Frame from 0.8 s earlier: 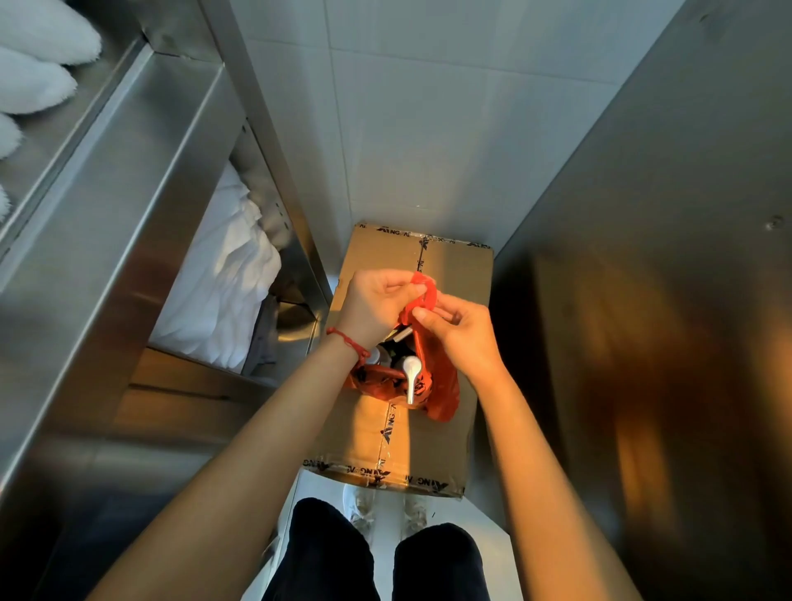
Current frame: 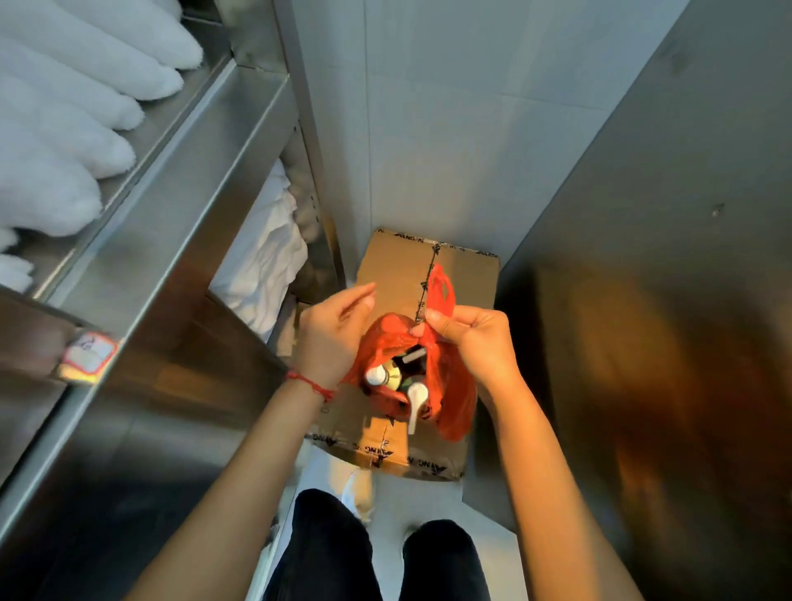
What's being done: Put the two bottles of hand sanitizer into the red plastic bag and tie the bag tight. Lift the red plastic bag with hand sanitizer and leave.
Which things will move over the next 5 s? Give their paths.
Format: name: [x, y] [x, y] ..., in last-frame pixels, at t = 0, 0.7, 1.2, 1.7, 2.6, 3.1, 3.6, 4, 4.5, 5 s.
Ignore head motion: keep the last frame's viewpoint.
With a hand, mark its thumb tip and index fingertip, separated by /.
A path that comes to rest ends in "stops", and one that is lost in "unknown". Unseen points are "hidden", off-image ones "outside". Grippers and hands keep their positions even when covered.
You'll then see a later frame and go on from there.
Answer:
red plastic bag with sanitizer bottles: [416, 372] outside outside outside hidden hidden hidden hidden hidden hidden
left hand: [369, 300]/[373, 284] outside/[260, 596] outside unknown
right hand: [424, 313]/[417, 321] [370, 569]/[368, 600] outside outside unknown

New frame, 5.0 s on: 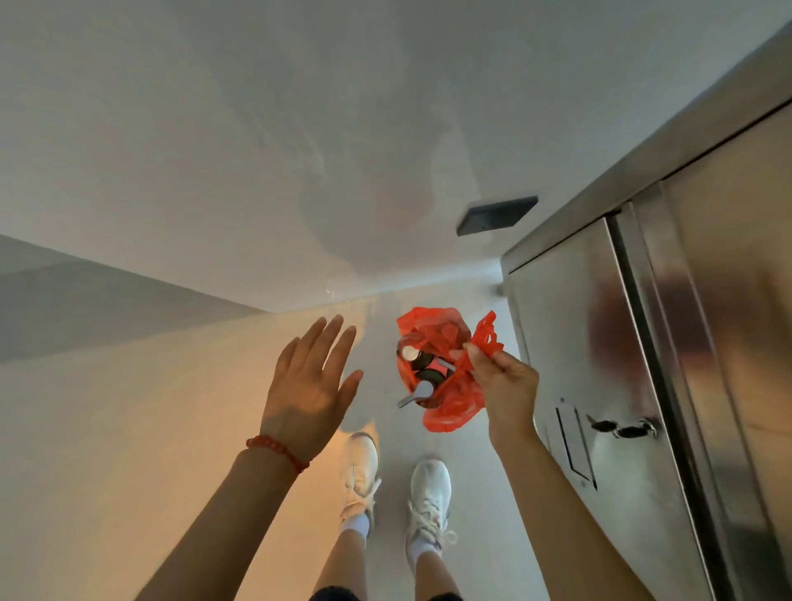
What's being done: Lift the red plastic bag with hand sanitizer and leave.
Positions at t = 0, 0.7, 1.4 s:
red plastic bag with sanitizer bottles: [442, 368] [419, 334] [428, 335]
left hand: [360, 360]/[350, 331] [367, 343]/[358, 324] [391, 344]/[380, 329]
right hand: [464, 348]/[461, 343] [441, 321]/[442, 316] [461, 333]/[466, 321]

